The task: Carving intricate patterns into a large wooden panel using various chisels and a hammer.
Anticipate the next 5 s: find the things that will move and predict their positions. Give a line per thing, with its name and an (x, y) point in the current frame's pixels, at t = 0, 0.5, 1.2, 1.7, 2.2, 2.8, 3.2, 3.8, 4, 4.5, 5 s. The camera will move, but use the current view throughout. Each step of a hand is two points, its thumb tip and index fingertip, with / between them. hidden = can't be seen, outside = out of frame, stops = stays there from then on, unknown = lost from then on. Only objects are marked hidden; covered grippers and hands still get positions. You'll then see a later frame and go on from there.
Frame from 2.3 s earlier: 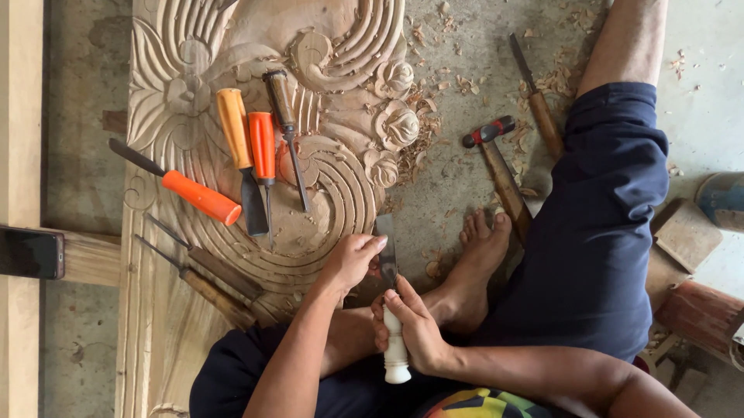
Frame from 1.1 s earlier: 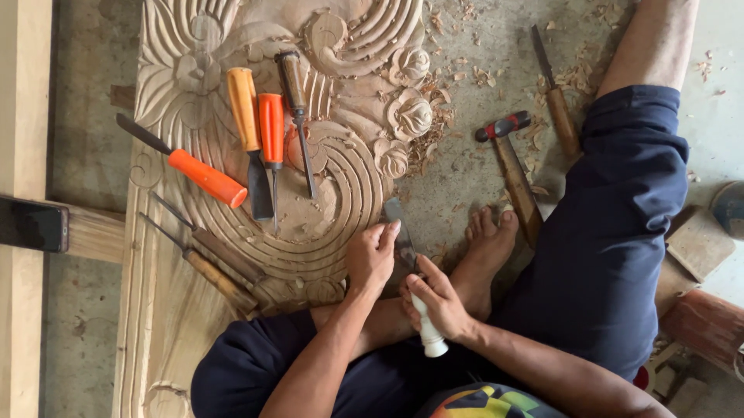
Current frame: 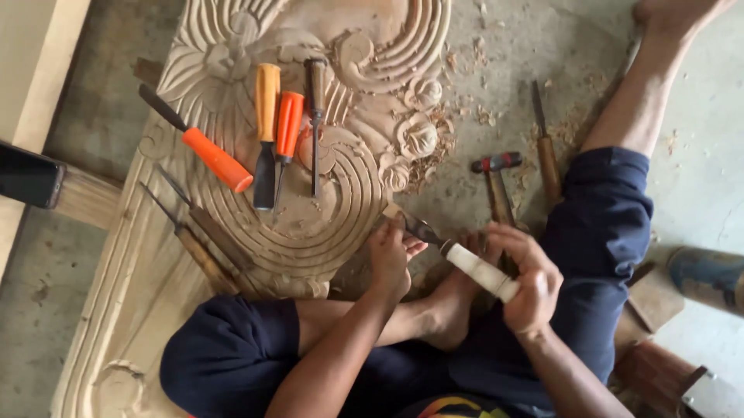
wide chisel with white handle: (449, 250) (440, 226) (462, 238) (406, 268) (396, 278) (404, 274) (406, 272) (421, 279) (423, 265) (438, 245) (455, 243)
left hand: (397, 211)/(404, 221) (389, 211)/(398, 216) (374, 210)/(372, 211) (394, 227)/(393, 238) (394, 227)/(401, 245) (396, 220)/(405, 241) (393, 220)/(404, 237) (396, 214)/(410, 234) (395, 208)/(408, 228) (395, 198)/(411, 210) (386, 192)/(382, 184)
right hand: (522, 275)/(491, 245) (446, 233)/(442, 201) (468, 276)/(469, 237) (410, 285)/(411, 254) (395, 293)/(403, 262) (403, 285)/(411, 255) (407, 285)/(410, 253) (463, 339)/(441, 314) (477, 340)/(452, 319) (487, 264)/(475, 236) (452, 295)/(459, 246)

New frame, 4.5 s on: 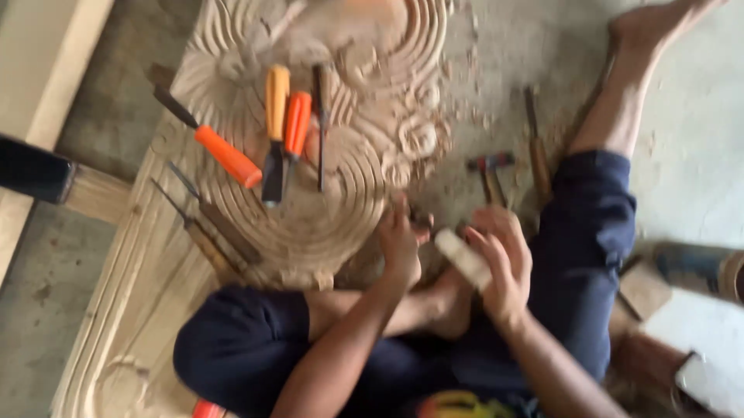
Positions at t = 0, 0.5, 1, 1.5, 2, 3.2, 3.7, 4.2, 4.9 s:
wide chisel with white handle: (442, 239) (458, 236) (413, 262) (409, 267) (413, 252) (438, 245) (405, 269) (411, 266) (449, 244)
left hand: (398, 199)/(414, 210) (391, 189)/(387, 183) (387, 208)/(389, 226) (399, 217)/(399, 231) (399, 203)/(403, 218) (364, 178)/(362, 177) (392, 223)/(399, 235) (398, 218)/(405, 233) (399, 193)/(386, 178)
right hand: (490, 251)/(477, 226) (457, 285)/(462, 239) (422, 282)/(420, 251) (419, 283)/(415, 254) (422, 269)/(418, 243) (441, 267)/(444, 230) (410, 279)/(411, 250) (414, 275)/(415, 245) (459, 264)/(454, 226)

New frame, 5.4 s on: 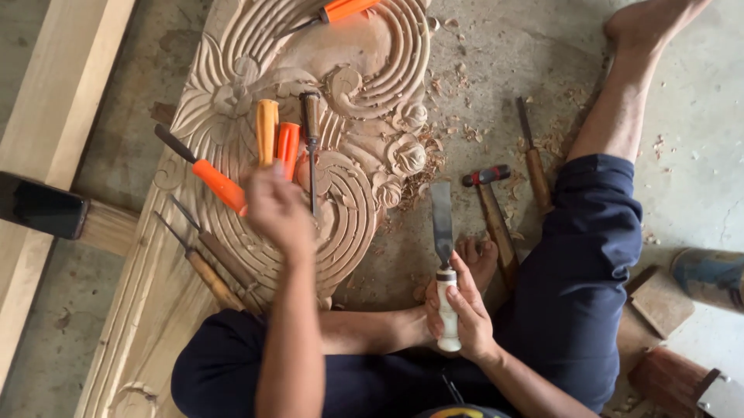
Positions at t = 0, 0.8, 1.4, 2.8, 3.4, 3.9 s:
wide chisel with white handle: (445, 267) (395, 292) (412, 278) (449, 201) (374, 111) (383, 106)
left hand: (297, 174)/(305, 175) (387, 246)/(397, 261) (391, 233)/(406, 250) (387, 232)/(382, 235) (242, 161)/(240, 150) (226, 194)/(227, 155)
right hand: (451, 288)/(450, 249) (398, 306)/(404, 275) (444, 340)/(433, 312) (432, 244)/(430, 220) (380, 145)/(386, 109) (509, 214)/(517, 184)

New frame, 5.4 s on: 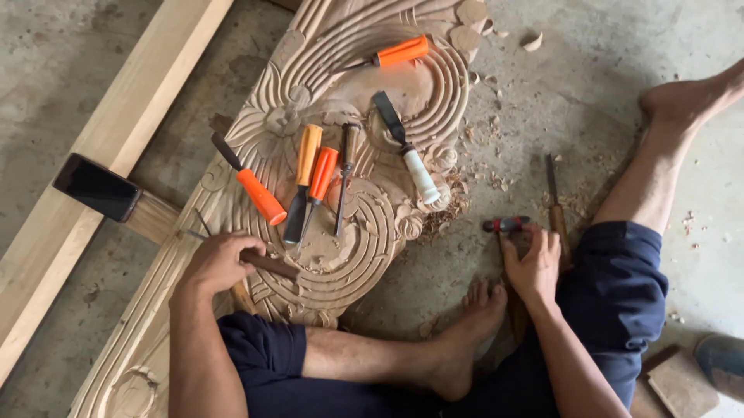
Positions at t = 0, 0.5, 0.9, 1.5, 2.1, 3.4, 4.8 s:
ball-peen hammer with red and black head: (509, 261) (509, 261) (509, 261) (509, 261) (505, 263) (498, 206) (521, 272)
narrow chisel with orange plastic handle: (382, 58) (382, 59) (421, 91) (414, 187) (403, 178) (381, 172) (401, 217)
left hand: (252, 267)/(261, 249) (274, 257)/(282, 242) (329, 252)/(332, 246) (429, 215)/(433, 204) (416, 197)/(413, 203) (395, 188)/(396, 203) (404, 230)/(409, 224)
right hand: (503, 243)/(521, 223) (407, 71)/(390, 37) (426, 119)/(429, 117) (470, 260)/(451, 243) (494, 271)/(515, 238) (496, 221)/(483, 198) (511, 289)/(503, 269)

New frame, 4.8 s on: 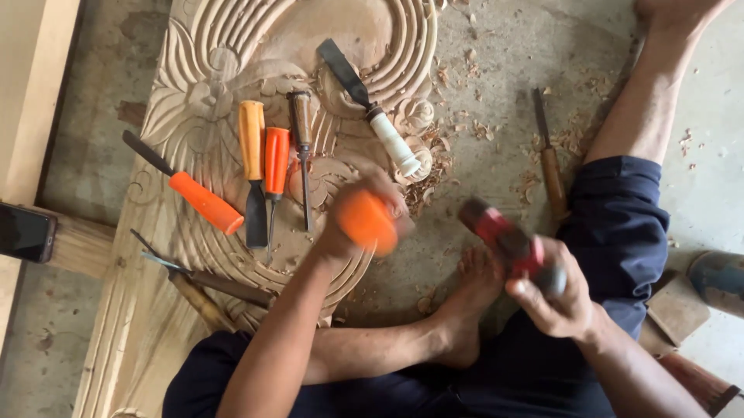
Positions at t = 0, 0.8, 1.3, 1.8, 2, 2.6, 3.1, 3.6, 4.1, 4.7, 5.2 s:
ball-peen hammer with red and black head: (523, 261) (462, 388) (468, 387) (470, 357) (474, 364) (470, 351) (470, 374) (478, 369) (478, 378) (480, 373) (478, 347)
narrow chisel with orange plastic handle: (369, 221) (397, 298) (398, 299) (398, 294) (397, 295) (398, 292) (357, 271) (405, 301) (401, 297) stops
left hand: (376, 225)/(380, 214) (397, 316)/(396, 307) (394, 315)/(395, 305) (396, 308)/(391, 301) (398, 303)/(391, 298) (391, 301)/(391, 296) (398, 291)/(390, 288) (416, 295)/(404, 295) (403, 316)/(402, 300) (407, 294)/(399, 287) (410, 286)/(402, 284)
right hand: (511, 277)/(499, 252) outside/(440, 383) outside/(446, 404) (459, 412)/(460, 375) (469, 417)/(461, 379) (466, 414)/(463, 377) outside/(451, 377) (474, 411)/(461, 366) outside/(457, 378) (472, 409)/(459, 368) (472, 389)/(467, 349)

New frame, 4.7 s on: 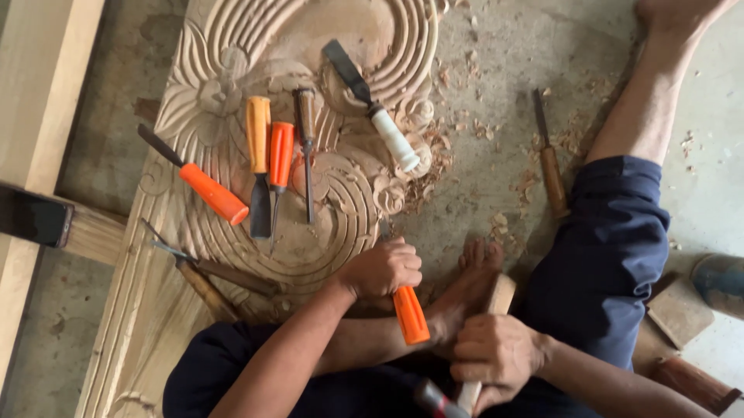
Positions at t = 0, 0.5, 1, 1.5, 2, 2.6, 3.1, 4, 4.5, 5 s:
ball-peen hammer with red and black head: (477, 372) (476, 345) (572, 310) (539, 311) (512, 312) (520, 302) (510, 298) (462, 266) (450, 262) (440, 264)
narrow chisel with orange plastic handle: (402, 288) (402, 290) (446, 264) (447, 249) (447, 243) (447, 232) (383, 212) (327, 174) (343, 152) (330, 160)
left hand: (409, 291)/(401, 284) (411, 283)/(403, 280) (455, 268)/(443, 261) (455, 253)/(445, 246) (454, 246)/(442, 240) (452, 238)/(446, 226) (405, 198)/(394, 200) (347, 184)/(332, 151) (344, 150)/(355, 135) (345, 155)/(337, 131)
right hand: (467, 405)/(456, 365) (468, 385)/(464, 347) (613, 328)/(554, 303) (581, 305)/(533, 294) (570, 306)/(528, 295) (563, 292)/(521, 283) (560, 289)/(518, 282) (449, 238)/(439, 235) (433, 249)/(452, 218) (425, 253)/(445, 217)

